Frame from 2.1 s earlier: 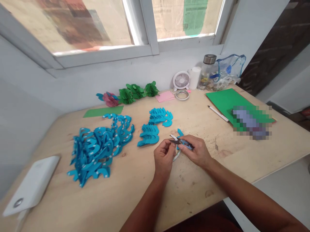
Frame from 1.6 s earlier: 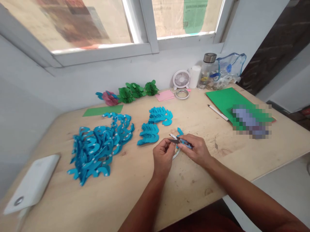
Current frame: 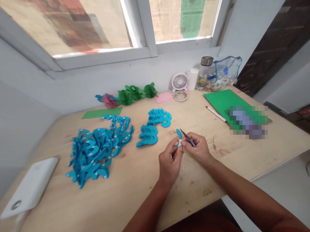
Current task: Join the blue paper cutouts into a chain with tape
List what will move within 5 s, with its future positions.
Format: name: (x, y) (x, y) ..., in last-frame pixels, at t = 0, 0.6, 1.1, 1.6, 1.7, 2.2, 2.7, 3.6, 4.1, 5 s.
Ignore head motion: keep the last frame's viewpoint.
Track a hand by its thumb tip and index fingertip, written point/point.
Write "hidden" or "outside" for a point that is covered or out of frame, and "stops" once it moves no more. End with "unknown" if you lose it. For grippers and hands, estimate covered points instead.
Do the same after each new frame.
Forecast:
small thread snips: (188, 138) (186, 140) (183, 142) (182, 142) (182, 142) (182, 142) (183, 141) (181, 142) (181, 142) (185, 140)
roll of white tape: (176, 148) (173, 149) (173, 148) (173, 147) (173, 147) (173, 147) (173, 147) (170, 147) (169, 147) (174, 145)
left hand: (182, 148)/(179, 138) (178, 145)/(177, 144) (174, 144)/(173, 143) (176, 144)/(175, 144) (176, 144)/(175, 144) (176, 144)/(174, 145) (176, 144)/(175, 145) (170, 141)/(168, 139) (172, 141)/(169, 139) (177, 145)/(175, 137)
right hand: (181, 142)/(184, 145) (182, 143)/(182, 138) (179, 146)/(180, 143) (179, 147)/(180, 144) (179, 147)/(180, 144) (180, 146)/(180, 143) (179, 145)/(181, 142) (178, 146)/(178, 144) (179, 145)/(179, 144) (181, 144)/(182, 141)

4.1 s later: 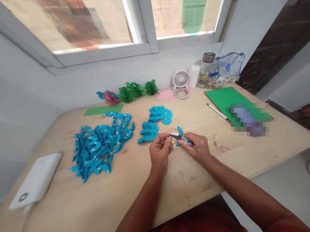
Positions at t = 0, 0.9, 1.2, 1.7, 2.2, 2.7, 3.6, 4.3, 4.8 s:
small thread snips: (182, 139) (186, 136) (187, 139) (193, 135) (196, 129) (195, 126) (195, 126) (191, 128) (190, 128)
roll of white tape: (170, 143) (175, 141) (177, 142) (178, 140) (185, 139) (177, 137) (199, 122) (194, 129) (194, 129)
wavy blue paper cutout: (180, 135) (180, 135) (180, 135) (180, 135) (180, 135) (180, 135) (180, 135) (180, 135) (184, 140)
small strip of white tape: hidden hidden hidden (187, 127) (190, 120) (191, 119) (189, 120) (184, 123) (184, 123)
left hand: (173, 137)/(170, 135) (178, 141)/(176, 133) (182, 144)/(180, 137) (182, 143)/(176, 132) (186, 148)/(185, 139) (184, 147)/(182, 138) (182, 144)/(180, 140) (179, 145)/(180, 143) (180, 138)/(179, 136)
right hand: (180, 142)/(180, 140) (182, 140)/(183, 137) (183, 142)/(182, 139) (189, 137)/(189, 137) (192, 129)/(191, 132) (189, 129)/(187, 136) (197, 129)/(198, 128) (191, 131)/(189, 129) (191, 131)/(188, 130)

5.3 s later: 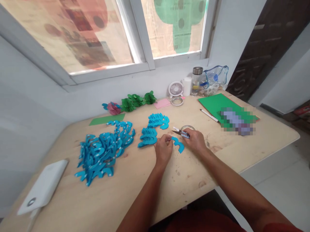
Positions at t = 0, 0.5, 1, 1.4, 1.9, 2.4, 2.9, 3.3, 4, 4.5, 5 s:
small thread snips: (182, 133) (178, 138) (176, 141) (175, 141) (175, 143) (175, 144) stops
small strip of white tape: (176, 129) (172, 134) (170, 138) (170, 138) (169, 140) stops
left hand: (171, 141)/(172, 139) (166, 138)/(165, 135) (166, 139)/(166, 138) (165, 138)/(166, 138) (164, 138)/(160, 133) (166, 141)/(163, 133) (166, 141)/(168, 136) (164, 140)/(159, 129) (167, 145)/(169, 131) stops
right hand: (184, 135)/(182, 134) (180, 139)/(180, 139) (179, 141)/(180, 141) (178, 142)/(179, 142) (180, 143)/(179, 143) (179, 144)/(180, 143) stops

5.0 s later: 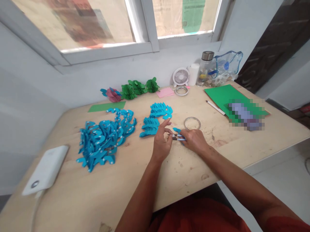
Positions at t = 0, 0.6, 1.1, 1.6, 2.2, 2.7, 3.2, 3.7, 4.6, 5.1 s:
small thread snips: (178, 137) (178, 137) (178, 137) (178, 138) (192, 124) (193, 124) (198, 129) stops
left hand: (170, 135)/(172, 123) (173, 136)/(174, 121) (172, 136)/(176, 121) (170, 135)/(170, 119) (169, 132)/(159, 118) (170, 132)/(159, 118) (174, 134)/(164, 121) (176, 135)/(166, 121) (170, 132)/(167, 128) (176, 134)/(170, 126)
right hand: (182, 138)/(181, 136) (181, 138)/(182, 136) (181, 138)/(181, 137) (181, 139)/(181, 137) (194, 127)/(194, 127) (192, 125)/(193, 124) (177, 136)/(177, 136) (177, 134)/(177, 137) stops

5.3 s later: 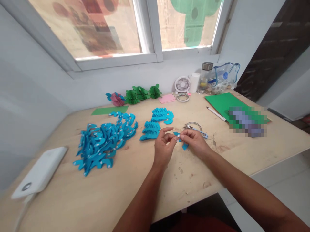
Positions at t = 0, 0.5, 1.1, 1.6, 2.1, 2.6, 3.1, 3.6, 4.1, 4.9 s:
wavy blue paper cutout: (183, 140) (183, 140) (183, 140) (183, 140) (183, 140) (183, 140) (182, 139) (180, 140) (179, 140) (176, 138)
small strip of white tape: (178, 136) (178, 138) (177, 138) (177, 140) (176, 141) (173, 139) (171, 138) (169, 136) (167, 134) (171, 133)
left hand: (178, 137)/(173, 129) (178, 139)/(174, 128) (177, 141)/(173, 128) (177, 141)/(174, 128) (177, 142)/(173, 129) (172, 138)/(168, 127) (170, 137)/(164, 127) (169, 136)/(162, 127) (168, 136)/(161, 127) (172, 134)/(175, 133)
right hand: (180, 136)/(180, 139) (179, 138)/(180, 143) (178, 138)/(178, 143) (179, 139)/(178, 140) (179, 140)/(179, 142) (183, 134)/(183, 136) (183, 141)/(181, 132) (184, 141)/(180, 132) (186, 142)/(179, 132) (178, 142)/(178, 127)

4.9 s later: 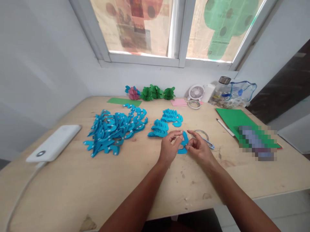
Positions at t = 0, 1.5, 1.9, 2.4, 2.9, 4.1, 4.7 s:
wavy blue paper cutout: (185, 142) (183, 142) (183, 141) (184, 141) (184, 142) (189, 150) (190, 150)
small strip of white tape: (181, 136) (184, 138) (185, 138) (185, 139) (185, 140) (189, 139) (189, 140)
left hand: (182, 137)/(184, 136) (181, 139)/(184, 140) (182, 141)/(185, 141) (183, 141)/(185, 142) (183, 142)/(185, 144) (188, 142)/(189, 147) (188, 143)/(188, 147)
right hand: (186, 146)/(187, 132) (188, 144)/(186, 139) (188, 143)/(186, 140) (188, 143)/(187, 140) (187, 144)/(186, 142) (194, 138)/(192, 139) (192, 139)/(194, 142)

